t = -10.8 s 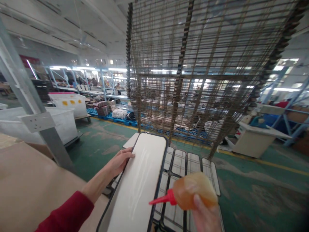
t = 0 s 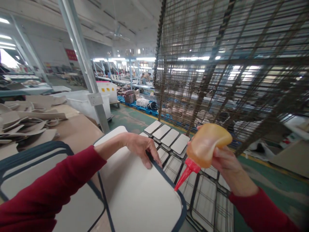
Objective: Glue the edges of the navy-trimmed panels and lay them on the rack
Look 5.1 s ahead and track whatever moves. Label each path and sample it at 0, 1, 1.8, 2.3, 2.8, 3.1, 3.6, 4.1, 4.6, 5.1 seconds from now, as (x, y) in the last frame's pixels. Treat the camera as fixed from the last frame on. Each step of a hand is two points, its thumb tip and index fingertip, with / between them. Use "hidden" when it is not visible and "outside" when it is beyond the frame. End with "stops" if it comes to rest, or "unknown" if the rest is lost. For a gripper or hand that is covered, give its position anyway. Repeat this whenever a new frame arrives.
glue bottle with red nozzle: (207, 146) (203, 150) (209, 152) (213, 154) (211, 156) (210, 158) (211, 159) (211, 161) (213, 161) (216, 161)
navy-trimmed white panel: (135, 187) (134, 193) (123, 191) (118, 190) (119, 189) (121, 188) (121, 183) (120, 179) (121, 176) (126, 174)
left hand: (150, 174)/(162, 169) (149, 177)/(163, 172) (136, 171)/(150, 163) (133, 168)/(146, 160) (134, 161)/(146, 158) (134, 159)/(145, 157) (135, 157)/(144, 155) (134, 154)/(143, 151) (133, 151)/(140, 148) (135, 147)/(139, 143)
right hand: (214, 149)/(202, 131) (211, 153)/(196, 132) (214, 153)/(207, 132) (213, 156)/(217, 143) (212, 158)/(215, 151) (211, 159)/(214, 148) (210, 160)/(213, 142) (211, 162)/(211, 145) (212, 162)/(218, 148) (209, 161)/(221, 154)

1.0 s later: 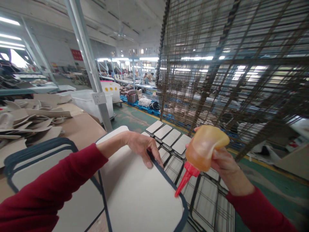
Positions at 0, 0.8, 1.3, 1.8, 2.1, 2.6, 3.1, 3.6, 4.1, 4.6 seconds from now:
glue bottle with red nozzle: (205, 150) (211, 152) (214, 153) (213, 156) (212, 158) (212, 159) (213, 160) (214, 161) (217, 161) (213, 157)
navy-trimmed white panel: (136, 187) (125, 185) (121, 184) (122, 183) (123, 182) (124, 178) (123, 174) (124, 172) (128, 171) (135, 170)
left hand: (150, 174)/(164, 170) (138, 168)/(151, 161) (135, 164)/(148, 158) (136, 158)/(147, 156) (137, 156)/(146, 155) (137, 154)/(146, 153) (136, 151)/(144, 149) (135, 149)/(142, 146) (137, 145)/(141, 141) (139, 147)/(141, 148)
right hand: (212, 152)/(198, 132) (215, 153)/(209, 132) (215, 155)/(219, 143) (214, 158)/(217, 151) (212, 159)/(216, 148) (212, 159)/(215, 142) (212, 161)/(213, 145) (214, 162)/(220, 148) (211, 161)/(223, 154) (208, 157)/(219, 153)

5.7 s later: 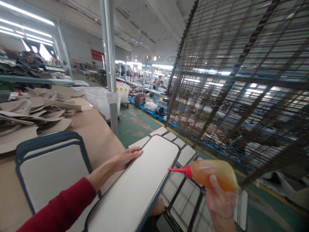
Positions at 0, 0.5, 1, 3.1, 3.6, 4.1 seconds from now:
glue bottle with red nozzle: (211, 175) (210, 177) (210, 179) (212, 188) (217, 193) (218, 194)
navy-trimmed white panel: (138, 183) (138, 185) (143, 182) (149, 158) (148, 153) (151, 154)
left hand: (144, 153)/(142, 153) (146, 152)/(143, 153) (150, 148)/(147, 149) (147, 136)/(147, 137) (140, 136)/(142, 137) (137, 141)/(141, 140)
right hand: (211, 173)/(216, 169) (209, 175)/(215, 166) (210, 179)/(214, 168) (211, 191)/(218, 177) (205, 196)/(213, 198) (206, 192)/(217, 197)

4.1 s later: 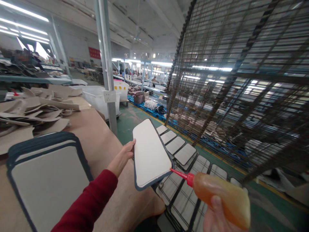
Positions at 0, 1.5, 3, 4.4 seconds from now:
glue bottle with red nozzle: (220, 196) hidden hidden outside
navy-trimmed white panel: (150, 153) (168, 149) (172, 163) (168, 177)
left hand: (136, 140)/(140, 140) (159, 153)/(163, 149) (186, 151)/(185, 150) (183, 161)/(187, 161)

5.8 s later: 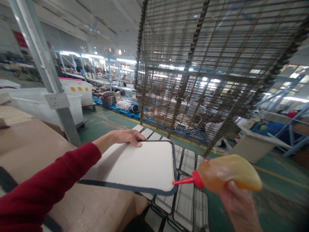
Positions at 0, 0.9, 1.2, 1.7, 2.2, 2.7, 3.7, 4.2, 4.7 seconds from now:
glue bottle with red nozzle: (226, 175) (222, 170) (218, 167) (210, 165) (205, 164) (200, 165) (197, 172) (199, 177) hidden
navy-trimmed white panel: (131, 164) (134, 167) (137, 168) (137, 168) (137, 170) (136, 172) (136, 173) (138, 172) (139, 167)
left hand: (144, 148)/(150, 149) (144, 147)/(148, 148) (144, 148)/(148, 147) (143, 147)/(148, 148) (143, 146)/(146, 148) (142, 146)/(144, 147) (141, 145)/(141, 148) (143, 143)/(142, 145) (142, 141)/(141, 142)
right hand: (227, 175)/(225, 159) (216, 167)/(228, 165) (212, 167)/(227, 163) (205, 165)/(219, 159) (199, 164)/(210, 158) (195, 166)/(204, 161) (194, 173)/(200, 165) (195, 181)/(199, 173) unknown

